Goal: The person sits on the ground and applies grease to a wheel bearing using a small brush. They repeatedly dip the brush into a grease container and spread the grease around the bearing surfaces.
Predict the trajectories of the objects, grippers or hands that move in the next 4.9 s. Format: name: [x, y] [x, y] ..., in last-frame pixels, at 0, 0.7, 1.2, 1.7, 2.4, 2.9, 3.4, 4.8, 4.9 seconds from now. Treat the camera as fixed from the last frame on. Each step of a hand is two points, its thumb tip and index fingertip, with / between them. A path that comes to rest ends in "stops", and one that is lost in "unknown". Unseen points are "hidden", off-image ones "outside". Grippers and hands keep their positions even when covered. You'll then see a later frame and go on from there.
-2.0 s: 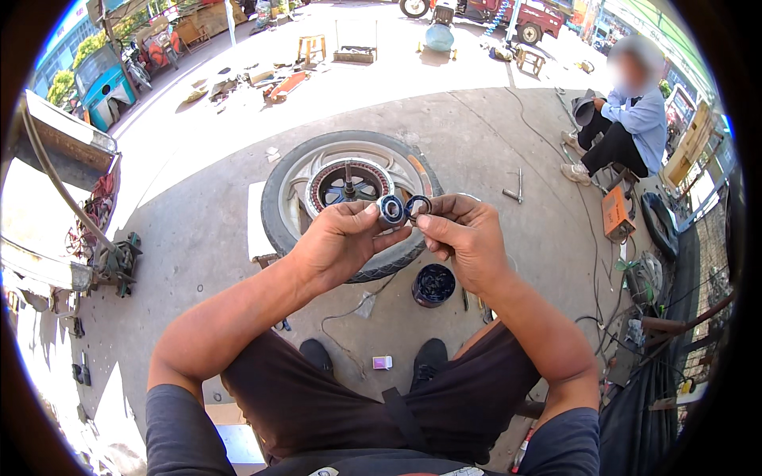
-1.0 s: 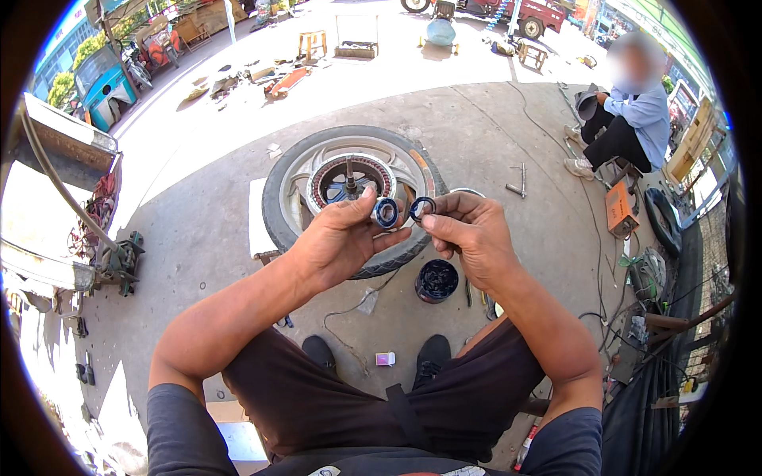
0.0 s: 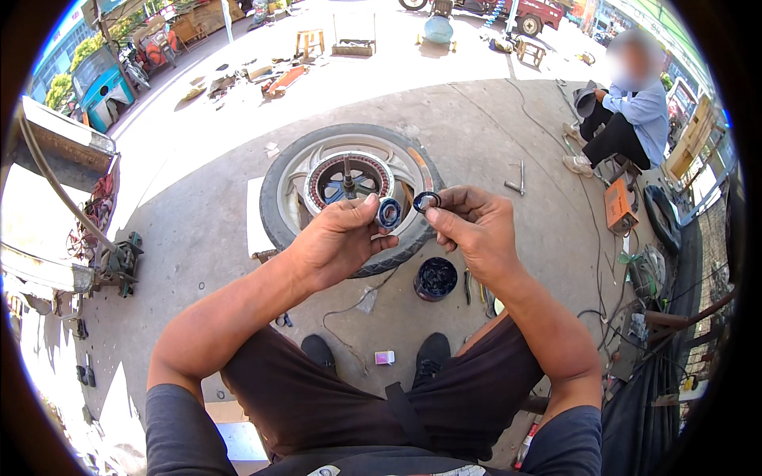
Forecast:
black rubber bearing seal ring: [426, 202] [425, 203] [415, 211] [404, 219] [402, 219] [424, 208] [409, 221] stops
left hand: [373, 192]/[390, 198] [378, 199]/[392, 213] [382, 203]/[401, 212] [376, 205]/[397, 214] [376, 208]/[393, 219] [379, 205]/[392, 216] [383, 207]/[400, 215] [386, 212]/[394, 218] [385, 213]/[395, 217]
right hand: [430, 211]/[430, 206] [432, 214]/[433, 209] [430, 221]/[434, 214] [422, 234]/[419, 226] [420, 235]/[419, 226] [435, 220]/[438, 213] [426, 238]/[426, 227] [433, 231]/[437, 226] [433, 233]/[437, 228]

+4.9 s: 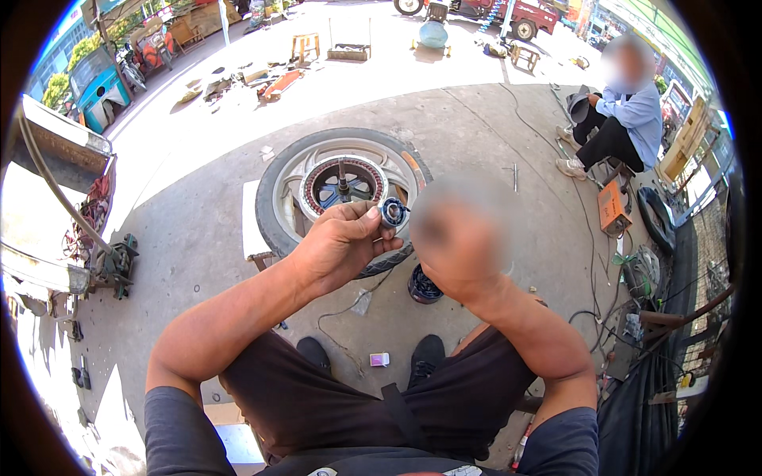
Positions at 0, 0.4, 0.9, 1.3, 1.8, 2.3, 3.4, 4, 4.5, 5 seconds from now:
steel ball bearing: [392, 213] [390, 213] [370, 216] [367, 219] [370, 197] [372, 189] [373, 193] [368, 220] [364, 214] [367, 212]
black rubber bearing seal ring: [405, 211] [428, 201] [448, 193] [445, 253] hidden hidden [451, 193] [376, 202] [371, 205] [379, 208]
left hand: [380, 207]/[390, 212] [379, 207]/[392, 213] [357, 210]/[369, 219] [352, 212]/[368, 217] [356, 189]/[370, 197] [360, 181]/[370, 190] [355, 178]/[370, 193] [350, 197]/[368, 212] stops
right hand: [426, 227]/[430, 222] [425, 241]/[423, 230] [458, 202]/[458, 197] [450, 253]/[450, 249] [431, 259]/[431, 259] [426, 257]/[427, 257] [455, 198]/[454, 194] [397, 201]/[392, 192] [396, 205]/[389, 196] [398, 215]/[393, 205]

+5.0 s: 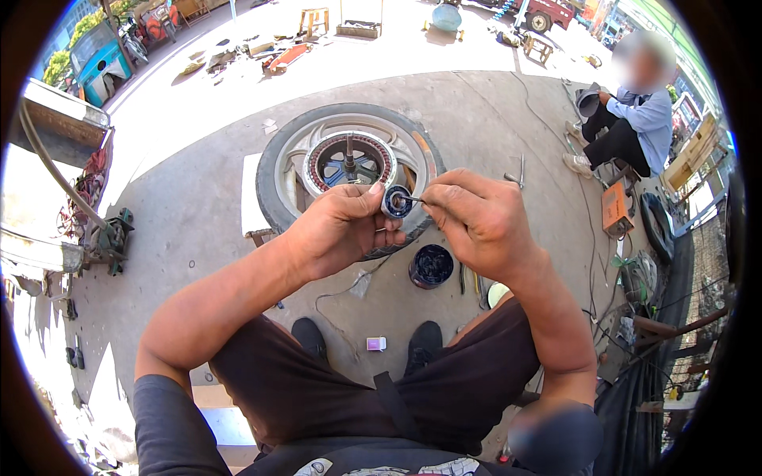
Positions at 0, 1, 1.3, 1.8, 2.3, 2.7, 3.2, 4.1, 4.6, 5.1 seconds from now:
steel ball bearing: [396, 202] [399, 198] [397, 195] [398, 191] [407, 192] [420, 195] [416, 201] [412, 201] [412, 201] [404, 198]
black rubber bearing seal ring: [412, 199] [416, 209] [409, 208] [408, 212] [414, 216] [451, 214] [473, 197] [442, 200] [429, 206] hidden
left hand: [379, 182]/[396, 197] [385, 185]/[397, 195] [381, 184]/[394, 191] [383, 182]/[402, 188] [393, 180]/[408, 186] [406, 184]/[413, 194] [401, 176]/[416, 187] [394, 182]/[409, 193] [393, 189]/[413, 195] [392, 184]/[406, 196]
right hand: [433, 209]/[430, 197] [431, 224]/[431, 215] [428, 230]/[425, 215] [432, 237]/[425, 216] [434, 238]/[432, 226] [469, 228]/[475, 218] [486, 214]/[489, 206] [453, 214]/[458, 206] [447, 222]/[451, 212] [440, 238]/[434, 219]

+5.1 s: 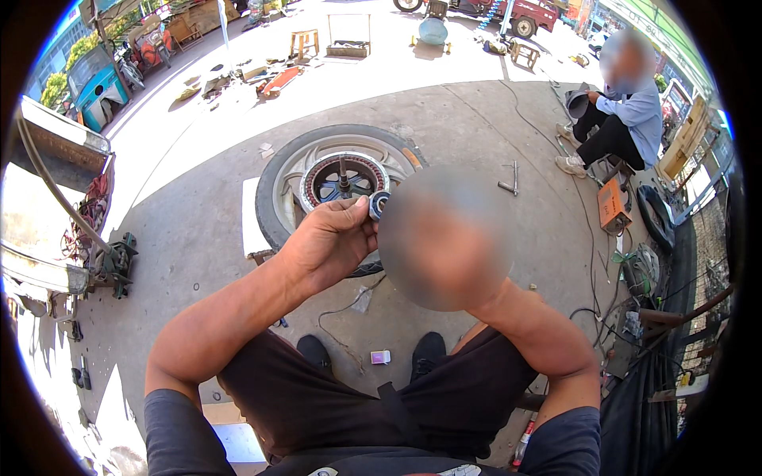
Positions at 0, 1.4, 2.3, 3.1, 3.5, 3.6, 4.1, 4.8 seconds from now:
black rubber bearing seal ring: hidden [404, 204] [389, 222] [382, 221] [395, 211] [399, 209] [385, 218] [396, 205]
left hand: [367, 194]/[381, 203] [364, 193]/[377, 202] [349, 193]/[364, 204] [353, 196]/[369, 202] [356, 195]/[372, 199] [357, 197]/[373, 199] [361, 200]/[373, 198] [369, 215]/[369, 209]
right hand: [417, 240]/[410, 222] [414, 218]/[417, 208] [413, 235]/[407, 220] [406, 235]/[400, 223] [407, 226]/[409, 215] [408, 223]/[410, 213] [393, 232]/[396, 222] [402, 214]/[403, 218]

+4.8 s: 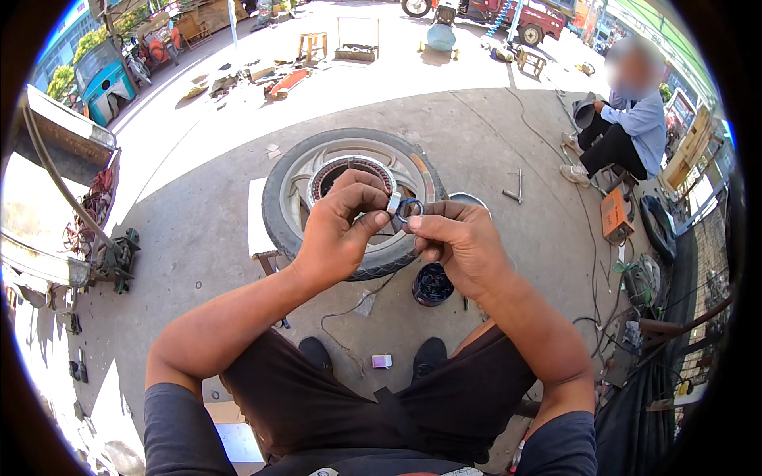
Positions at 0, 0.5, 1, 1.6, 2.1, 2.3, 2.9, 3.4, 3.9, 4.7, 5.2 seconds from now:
steel ball bearing: [394, 203] [405, 212] [418, 218] [405, 221] [405, 224] [402, 222] [398, 219] [401, 221] [401, 224] [402, 225] [414, 234]
black rubber bearing seal ring: [410, 211] [442, 195] [433, 212] [430, 224] [420, 220] [417, 229] [396, 243] [408, 221] [403, 225] [403, 225] [414, 234]
left hand: [383, 219]/[383, 214] [392, 201]/[405, 210] [401, 201]/[414, 218] [388, 204]/[404, 219] [387, 203]/[398, 223] [386, 202]/[395, 224] [383, 207]/[399, 213] [386, 207]/[398, 217] [385, 210]/[401, 217] [385, 208]/[399, 226] [400, 213]/[417, 227]
right hand: [416, 220]/[416, 223] [448, 206]/[448, 204] [448, 222]/[450, 215] [450, 237]/[447, 225] [440, 231]/[438, 221] [440, 244]/[434, 230] [414, 257]/[414, 246] [428, 234]/[428, 222] [429, 243]/[423, 223] [429, 229]/[419, 227] [433, 232]/[426, 242]

